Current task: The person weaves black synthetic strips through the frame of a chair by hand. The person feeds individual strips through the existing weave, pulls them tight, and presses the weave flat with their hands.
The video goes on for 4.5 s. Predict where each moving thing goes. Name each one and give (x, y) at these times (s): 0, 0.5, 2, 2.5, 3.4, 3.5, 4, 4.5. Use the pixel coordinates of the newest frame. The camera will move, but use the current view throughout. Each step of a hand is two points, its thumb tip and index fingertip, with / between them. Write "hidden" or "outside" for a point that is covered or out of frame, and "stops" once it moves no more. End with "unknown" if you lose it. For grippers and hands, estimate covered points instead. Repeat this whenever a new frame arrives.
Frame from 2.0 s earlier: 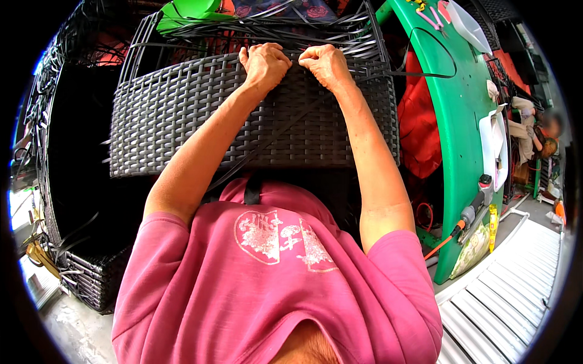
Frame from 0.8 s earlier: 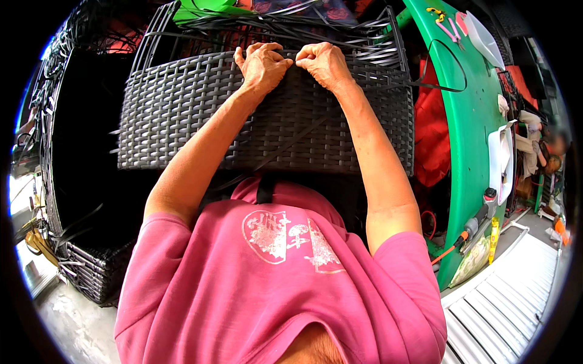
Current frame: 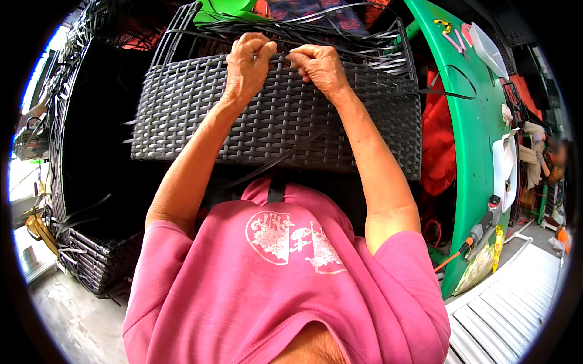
black synthetic weaving strip: (281, 56) (286, 67) (282, 66) (275, 54) (269, 63) (268, 65) (266, 66) (241, 52)
left hand: (273, 49)/(271, 50) (274, 68)/(271, 62) (277, 68)/(278, 60) (254, 43)/(253, 44) (258, 71)/(253, 69) (258, 68)/(253, 71) (258, 66)/(253, 64) (228, 48)/(227, 45)
right hand: (291, 56)/(290, 58) (298, 68)/(297, 66) (288, 64)/(297, 65) (295, 52)/(293, 52) (276, 60)/(279, 61) (273, 62)/(277, 59) (274, 63)/(272, 62) (242, 55)/(240, 48)

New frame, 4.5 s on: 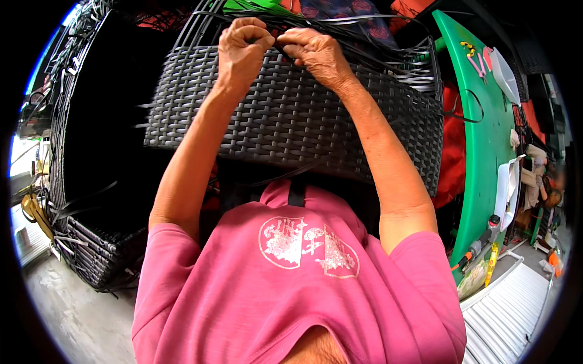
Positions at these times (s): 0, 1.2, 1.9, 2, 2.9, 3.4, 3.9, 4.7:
black synthetic weaving strip: (278, 46) (268, 60) (239, 48) (243, 53) (224, 46) (232, 57) (219, 57) (221, 53)
left hand: (265, 39)/(264, 36) (264, 60)/(260, 55) (231, 48)/(231, 50) (230, 55)/(229, 55) (223, 42)/(222, 43) (220, 62)/(218, 58) (214, 60)/(217, 57) (219, 58)/(216, 55)
right hand: (280, 50)/(278, 41) (273, 62)/(272, 59) (247, 53)/(246, 51) (251, 54)/(252, 52) (227, 48)/(226, 46) (237, 49)/(238, 47) (219, 57)/(223, 52) (222, 48)/(230, 50)

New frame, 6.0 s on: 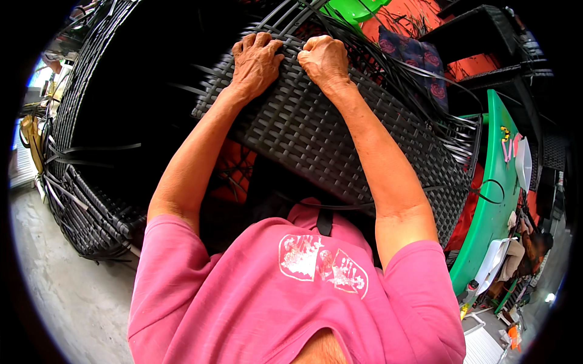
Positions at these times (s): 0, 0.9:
right hand: (304, 53)/(306, 51) (294, 54)/(293, 50)

